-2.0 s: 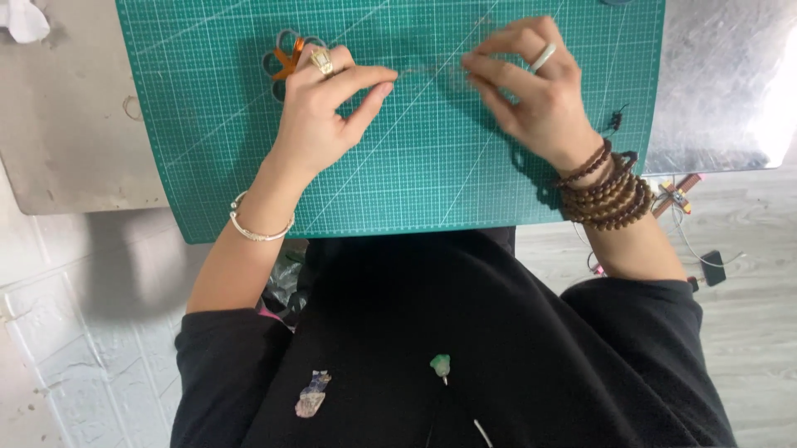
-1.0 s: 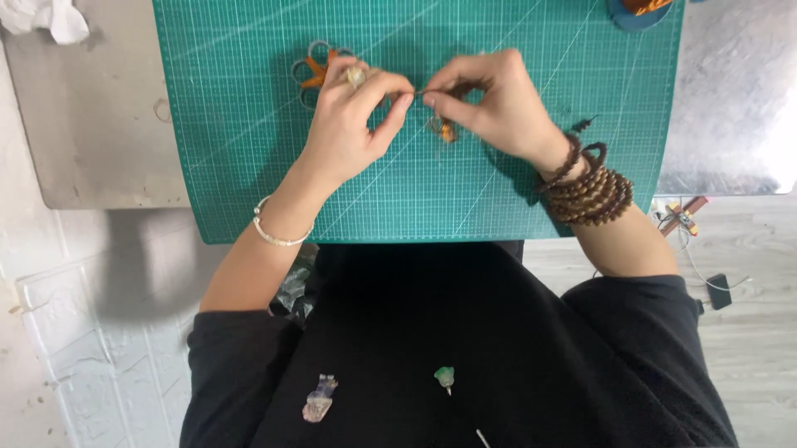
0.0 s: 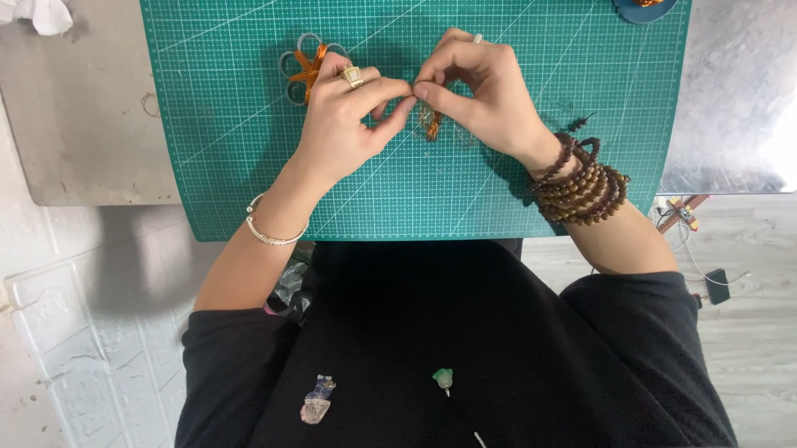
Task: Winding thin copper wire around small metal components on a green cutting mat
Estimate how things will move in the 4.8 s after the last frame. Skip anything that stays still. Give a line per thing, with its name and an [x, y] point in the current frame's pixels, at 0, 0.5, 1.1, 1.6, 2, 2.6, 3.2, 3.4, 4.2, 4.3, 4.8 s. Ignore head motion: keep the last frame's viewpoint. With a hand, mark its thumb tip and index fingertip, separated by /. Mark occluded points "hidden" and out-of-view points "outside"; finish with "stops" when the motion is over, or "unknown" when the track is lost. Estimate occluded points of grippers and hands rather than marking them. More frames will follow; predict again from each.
grey multi-tube rotor with copper windings: [310, 67] [310, 67] [310, 67] [310, 67] [310, 67] [310, 67] [310, 67] [310, 67] [310, 67] [310, 67] [283, 63]
tangled bundle of thin copper wire: [431, 124] [456, 83] [491, 85] [520, 86] [545, 87] [545, 80] [601, 62] [617, 54] [675, 67] [676, 75] [551, 62]
left hand: [413, 93]/[409, 95] [404, 83]/[396, 90] [399, 82]/[401, 84] [407, 95]/[403, 92] [403, 91]/[405, 90] [403, 98]/[408, 102] [386, 74]/[395, 79] [384, 73]/[393, 79] [340, 53]/[351, 41] [308, 48]/[314, 21] [315, 74]/[295, 17]
right hand: [418, 86]/[419, 86] [475, 29]/[474, 33] [532, 59]/[539, 71] [469, 132]/[476, 35] [419, 93]/[414, 90] [420, 100]/[422, 98] [516, 68]/[521, 77] [543, 60]/[552, 68] [586, 69]/[589, 73] [582, 80]/[585, 48] [360, 94]/[340, 65]

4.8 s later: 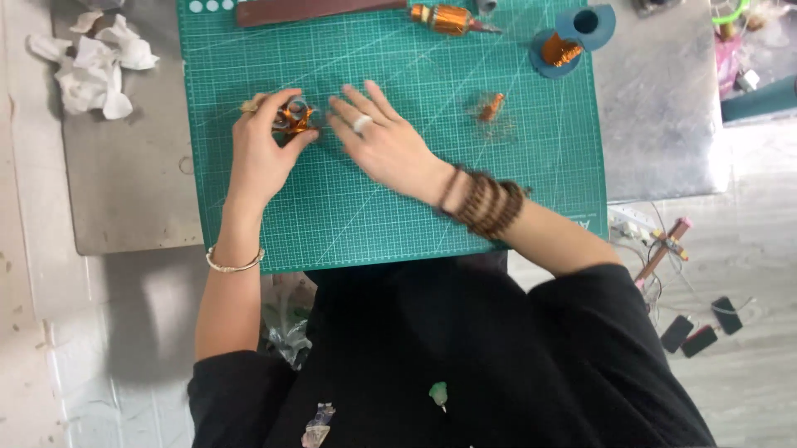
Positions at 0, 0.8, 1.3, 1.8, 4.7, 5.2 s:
grey multi-tube rotor with copper windings: [293, 117] [245, 157] [264, 168] [250, 193] hidden [98, 158]
left hand: [315, 133]/[300, 95] [277, 168]/[249, 119] [325, 165]/[305, 132] [355, 184]/[333, 130] [98, 103]/[142, 116] [134, 99]/[135, 120]
right hand: [350, 146]/[334, 125] [373, 166]/[375, 156] [418, 148]/[419, 121] [365, 172]/[364, 173] unknown

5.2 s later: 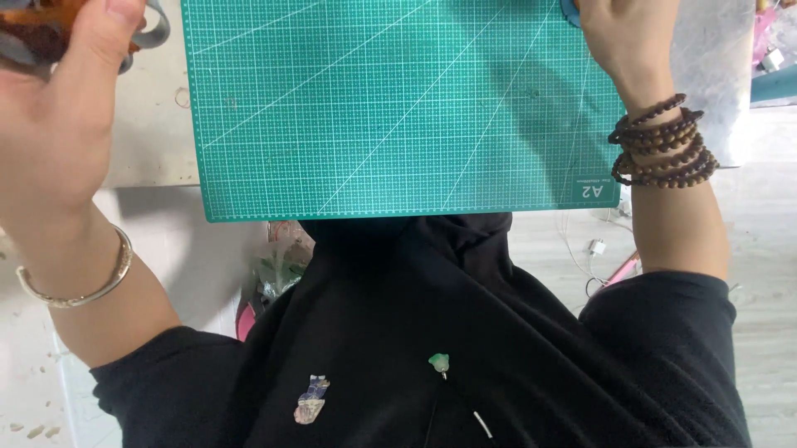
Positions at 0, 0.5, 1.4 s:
grey multi-tube rotor with copper windings: [77, 25] [83, 27] [160, 46]
left hand: outside/[122, 16] [129, 22]/[111, 22] [211, 50]/outside

